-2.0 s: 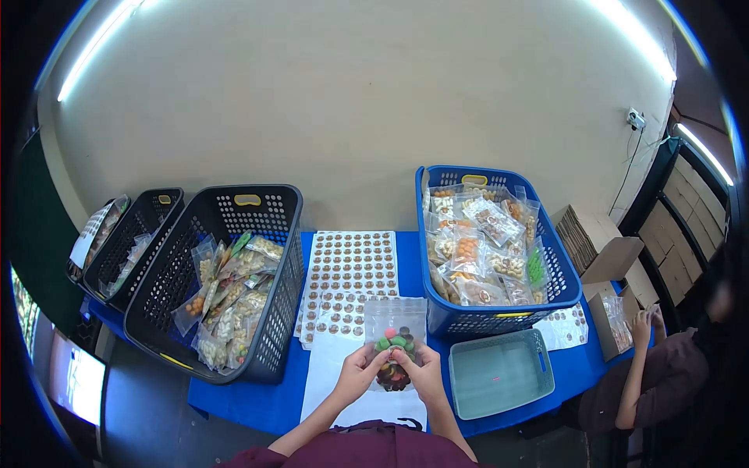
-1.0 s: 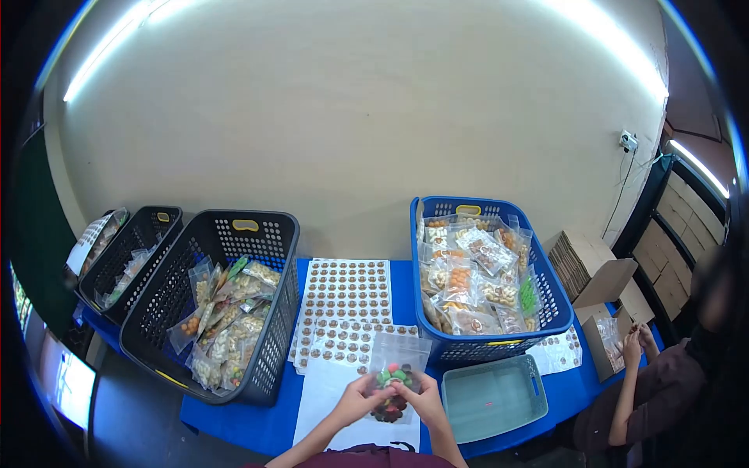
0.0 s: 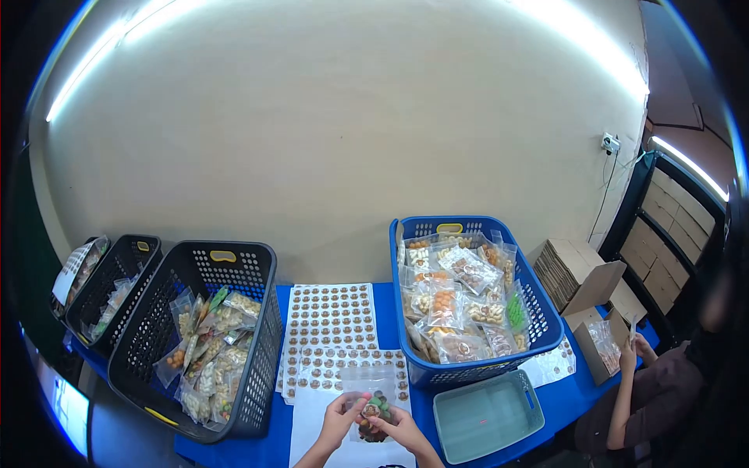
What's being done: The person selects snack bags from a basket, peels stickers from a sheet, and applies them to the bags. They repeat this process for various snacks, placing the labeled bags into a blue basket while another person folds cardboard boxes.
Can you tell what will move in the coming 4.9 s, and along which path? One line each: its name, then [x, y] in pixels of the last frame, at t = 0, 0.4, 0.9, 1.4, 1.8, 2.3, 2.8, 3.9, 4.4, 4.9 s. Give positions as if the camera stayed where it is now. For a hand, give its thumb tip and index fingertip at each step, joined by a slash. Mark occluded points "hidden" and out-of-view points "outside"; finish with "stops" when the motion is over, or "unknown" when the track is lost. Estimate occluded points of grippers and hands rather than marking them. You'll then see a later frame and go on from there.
clear bag of colorful candies: [372, 406] [366, 401] [332, 401] [323, 398] [324, 389] [334, 435] [351, 424] [377, 392] [342, 397] [466, 341]
left hand: [366, 403]/[366, 397] [352, 388]/[354, 384] [322, 378]/[325, 379] [325, 375]/[327, 379] [309, 360]/[314, 366] [352, 397]/[357, 393] [345, 409]/[343, 412] [370, 417]/[345, 390] [340, 397]/[341, 387] [299, 405]/[294, 383]
right hand: [373, 419]/[369, 412] [368, 404]/[362, 405] [373, 397]/[378, 382] [341, 408]/[347, 410] [350, 425]/[355, 426] [359, 433]/[360, 426] [357, 421]/[364, 422] [374, 421]/[381, 405] [373, 425]/[386, 398] [466, 371]/[452, 364]

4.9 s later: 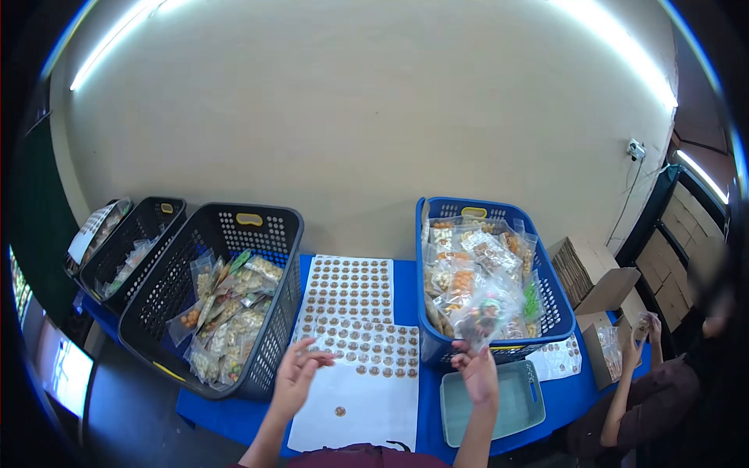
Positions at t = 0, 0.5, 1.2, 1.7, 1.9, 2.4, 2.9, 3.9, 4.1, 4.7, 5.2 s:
clear bag of cashews: [264, 268] [264, 268] [264, 268] [264, 268] [263, 269] [288, 210] [386, 368] [212, 328] [219, 329] stops
round brown sticker: hidden hidden hidden hidden hidden hidden [372, 367] [374, 371] [373, 369] [373, 371] [405, 374]
left hand: [316, 362]/[314, 340] [194, 240]/[198, 236] [277, 289]/[277, 283] [277, 299]/[277, 289] [274, 286]/[274, 276] [287, 232]/[283, 213] [366, 374]/[365, 347] [202, 340]/[208, 330] [210, 339]/[213, 329] [211, 337]/[215, 329] [218, 340]/[220, 330]
right hand: [482, 345]/[468, 338] [445, 385]/[447, 391] [430, 414]/[428, 407] [422, 405]/[421, 398] [417, 406]/[416, 400] [406, 414]/[407, 407] [391, 395]/[382, 385] [358, 391]/[365, 373] [361, 388]/[371, 367] [360, 391]/[359, 374] [414, 374]/[413, 371]

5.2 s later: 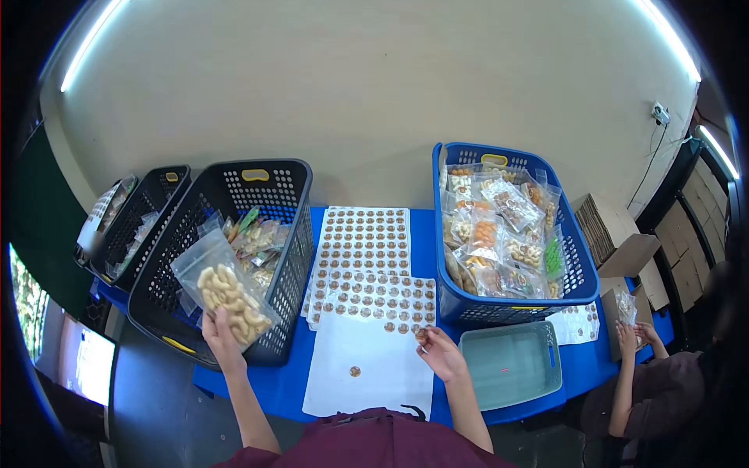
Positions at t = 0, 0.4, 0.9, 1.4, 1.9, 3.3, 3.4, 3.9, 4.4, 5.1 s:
clear bag of cashews: [225, 294] [385, 336] [403, 342] [401, 342] [396, 338] [393, 331] [390, 332] [391, 339] [410, 334] [415, 335]
round brown sticker: [423, 336] [408, 352] [404, 357] [402, 354] [397, 349] [394, 342] [393, 343] [392, 347] [411, 340] [416, 338]
left hand: [220, 308]/[222, 297] [375, 346]/[380, 339] [392, 355]/[396, 343] [395, 357]/[394, 346] [392, 353]/[393, 340] [391, 339]/[393, 335] [388, 339]/[390, 334] [392, 343]/[391, 340] [406, 343]/[402, 337] [406, 339]/[408, 335]
right hand: [432, 334]/[431, 331] [418, 349]/[417, 339] [414, 355]/[428, 331] [411, 352]/[426, 336] [408, 349]/[433, 324] [392, 356]/[394, 339] [391, 356]/[393, 339] [398, 356]/[395, 345] [410, 339]/[403, 336] [414, 338]/[409, 339]

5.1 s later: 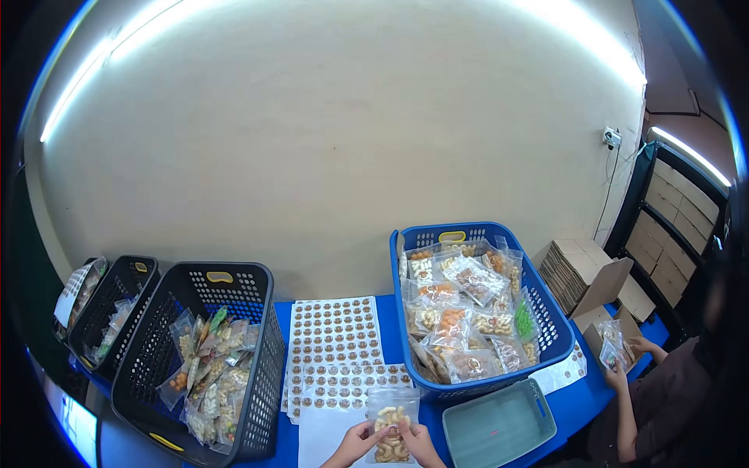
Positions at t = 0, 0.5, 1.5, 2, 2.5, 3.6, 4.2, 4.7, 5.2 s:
clear bag of cashews: [392, 426] [390, 429] [399, 432] [389, 436] [373, 440] [377, 439] [383, 460] outside outside
round brown sticker: [392, 431] [389, 432] [398, 441] [386, 444] [374, 449] [375, 445] [378, 465] outside hidden
left hand: [384, 431]/[386, 426] [381, 432]/[382, 431] [393, 448]/[392, 434] [383, 449]/[382, 445] [370, 448]/[370, 439] [368, 449]/[368, 445] [373, 462]/[374, 456] outside outside
right hand: [393, 428]/[388, 428] [387, 435]/[384, 427] [399, 439]/[398, 431] [390, 443]/[388, 432] [378, 449]/[375, 438] [381, 448]/[378, 437] outside/[381, 454] outside outside

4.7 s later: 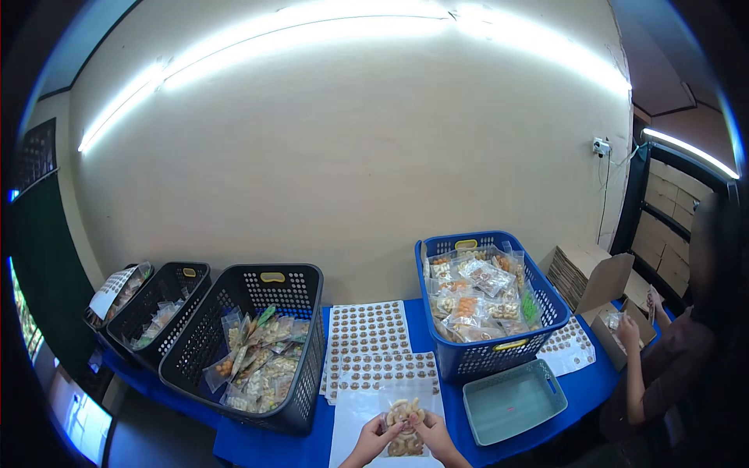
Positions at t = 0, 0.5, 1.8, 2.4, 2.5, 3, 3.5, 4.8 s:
clear bag of cashews: [406, 420] [369, 440] outside [365, 453] [359, 436] [364, 401] hidden [359, 399]
round brown sticker: [406, 424] hidden outside hidden hidden hidden hidden hidden
left hand: [401, 426]/[401, 419] [370, 454]/[367, 449] outside [360, 441]/[356, 441] [360, 417]/[355, 417] [349, 384]/[349, 387] unknown
right hand: [409, 418]/[403, 416] [372, 464]/[369, 453] outside [375, 454]/[381, 457] [383, 444]/[390, 446] [415, 416]/[416, 418] unknown

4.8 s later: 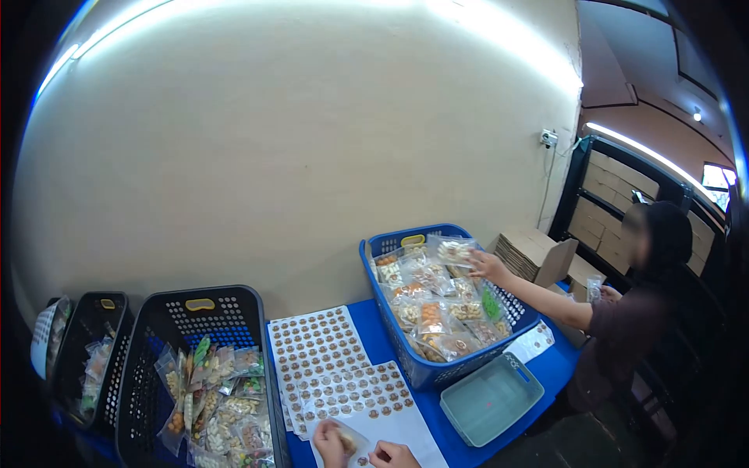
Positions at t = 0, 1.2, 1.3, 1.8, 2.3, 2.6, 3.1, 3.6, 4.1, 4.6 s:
clear bag of cashews: [349, 443] [430, 335] [455, 314] [462, 326] hidden hidden hidden hidden hidden hidden
clear bag of colorful candies: [251, 467] [251, 467] [251, 467] [251, 467] [251, 467] [251, 467] [251, 467] [251, 467] outside [191, 376]
left hand: [326, 421]/[335, 427] [462, 336]/[453, 328] [466, 324]/[453, 316] [377, 395]/[374, 384] [167, 441]/[169, 435] [168, 389]/[170, 385] [224, 424]/[223, 419] [268, 462]/[273, 448] outside/[263, 452] [198, 388]/[193, 391]
right hand: [370, 458]/[379, 457] [497, 374]/[493, 374] [499, 376]/[495, 376] [468, 406]/[470, 405] [408, 465]/[404, 451] outside/[402, 459] outside outside/[376, 463] outside/[372, 456] outside/[390, 459]

